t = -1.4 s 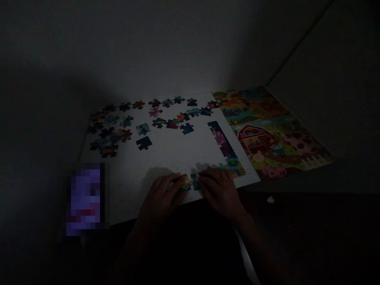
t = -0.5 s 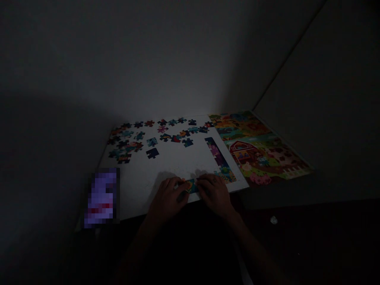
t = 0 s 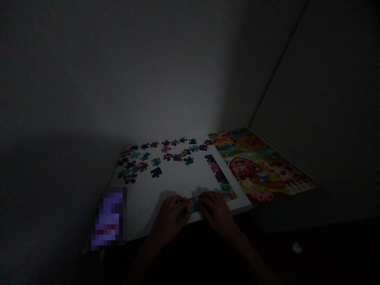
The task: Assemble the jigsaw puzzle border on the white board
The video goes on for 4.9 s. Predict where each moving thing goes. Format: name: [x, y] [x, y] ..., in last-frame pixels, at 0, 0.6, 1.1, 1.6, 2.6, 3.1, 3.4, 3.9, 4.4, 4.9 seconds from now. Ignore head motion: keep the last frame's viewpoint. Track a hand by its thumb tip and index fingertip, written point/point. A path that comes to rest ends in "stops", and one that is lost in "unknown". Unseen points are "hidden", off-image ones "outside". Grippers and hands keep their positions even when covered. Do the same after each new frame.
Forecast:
navy blue puzzle piece: [156, 172] [158, 172] [161, 178] [163, 187] [152, 176] [150, 172] stops
light teal leaf-patterned puzzle piece: [156, 162] [156, 162] [156, 162] [156, 162] [156, 162] [159, 167] [164, 189] [163, 198] [163, 201] [156, 187]
left hand: [186, 213]/[190, 203] [158, 183]/[158, 174] [159, 185]/[160, 175] [159, 183]/[158, 176] [153, 182]/[152, 175] [163, 176]/[170, 168] [155, 202]/[167, 191] [166, 204]/[170, 194] [158, 205]/[163, 194] [156, 192]/[160, 187]
right hand: [201, 206]/[197, 203] [211, 199]/[208, 195] [210, 198]/[208, 196] stops

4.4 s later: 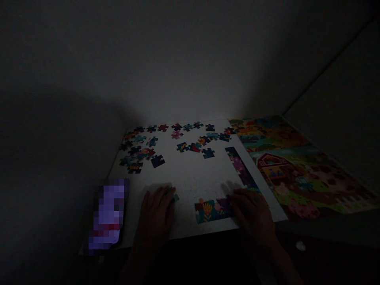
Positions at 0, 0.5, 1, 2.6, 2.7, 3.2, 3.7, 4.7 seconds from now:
light teal leaf-patterned puzzle piece: [174, 197] [165, 179] [165, 181] [164, 176] stops
dark blue-green puzzle piece: [208, 153] [208, 153] [208, 153] [208, 153] [208, 153] [192, 172] [187, 182] [186, 193]
left hand: [168, 202]/[174, 189] [165, 186]/[170, 180] [167, 186]/[167, 174] [168, 183]/[166, 173] unknown

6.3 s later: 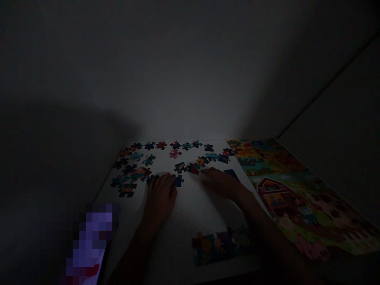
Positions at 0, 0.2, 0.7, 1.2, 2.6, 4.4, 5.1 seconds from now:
teal puzzle piece with dark red patch: [186, 146] [186, 146] [186, 146] [186, 146] [186, 146] [187, 151] [190, 173]
red and teal puzzle piece: [194, 168] [194, 169] [192, 175] stops
right hand: [202, 182]/[199, 174] [199, 182]/[196, 172] [203, 176]/[200, 173] [222, 167]/[221, 162] [209, 167]/[206, 160] [191, 154]/[189, 151] unknown

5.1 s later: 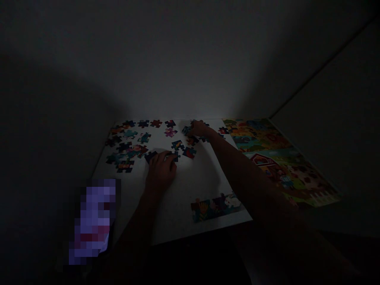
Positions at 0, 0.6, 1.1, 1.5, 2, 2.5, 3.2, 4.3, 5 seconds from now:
light teal leaf-patterned puzzle piece: hidden hidden [159, 176] [159, 176] [159, 176] [159, 176] [159, 176] [158, 200] [169, 216]
teal puzzle piece with dark red patch: [187, 150] [194, 179] [194, 178] [180, 187] [188, 215] [193, 214] [194, 215] [185, 215] [185, 215]
left hand: [173, 163]/[176, 156] [169, 162]/[175, 159] [194, 184]/[196, 174] [179, 193]/[179, 186] [184, 220]/[188, 208] [187, 220]/[191, 206] [187, 220]/[191, 205] [157, 223]/[163, 208] [170, 227]/[171, 211]

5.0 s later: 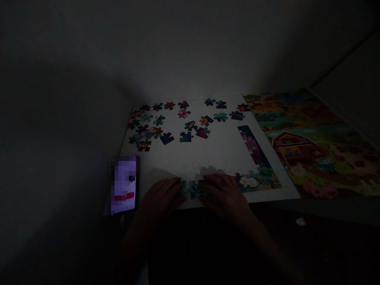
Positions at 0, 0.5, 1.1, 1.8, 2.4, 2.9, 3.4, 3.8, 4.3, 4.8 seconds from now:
left hand: [182, 196]/[184, 184] [186, 197]/[187, 188] [192, 210]/[198, 202] [198, 207]/[202, 199] [239, 203]/[237, 188] [258, 197]/[252, 180] [257, 196]/[251, 181] [257, 197]/[252, 181] [195, 194]/[193, 178] [189, 193]/[187, 175]
right hand: [203, 196]/[198, 185] [204, 195]/[198, 185] [204, 195]/[199, 185] [251, 178]/[255, 162] [250, 178]/[255, 163] [254, 176]/[254, 162] [255, 176]/[256, 161] [255, 176]/[256, 160] [254, 177]/[255, 162] [217, 159]/[212, 150]

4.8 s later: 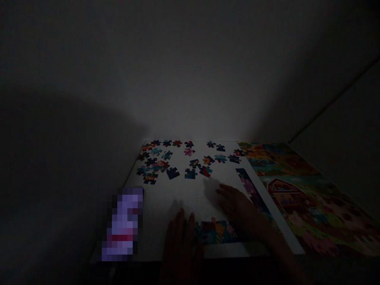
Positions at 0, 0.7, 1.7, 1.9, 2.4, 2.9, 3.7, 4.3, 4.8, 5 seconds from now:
dark blue puzzle piece with pale marking: [220, 148] [220, 148] [220, 148] [220, 148] [220, 148] [220, 148] [220, 148] [227, 148] [210, 187] [210, 187]
left hand: [193, 237]/[193, 215] [190, 179]/[192, 169] [188, 189]/[191, 180] [188, 189]/[191, 180] [187, 188]/[190, 180] [187, 187]/[189, 179] [187, 186]/[188, 179] [189, 187]/[191, 178] [184, 188]/[190, 180] [185, 188]/[190, 181]
right hand: [221, 200]/[215, 189] [209, 172]/[206, 167] [210, 169]/[206, 164] [208, 168]/[203, 164] [196, 159]/[198, 156] [219, 143]/[215, 143] [229, 141]/[225, 142] [226, 148]/[229, 145] [225, 169]/[224, 172] [236, 162]/[234, 165]

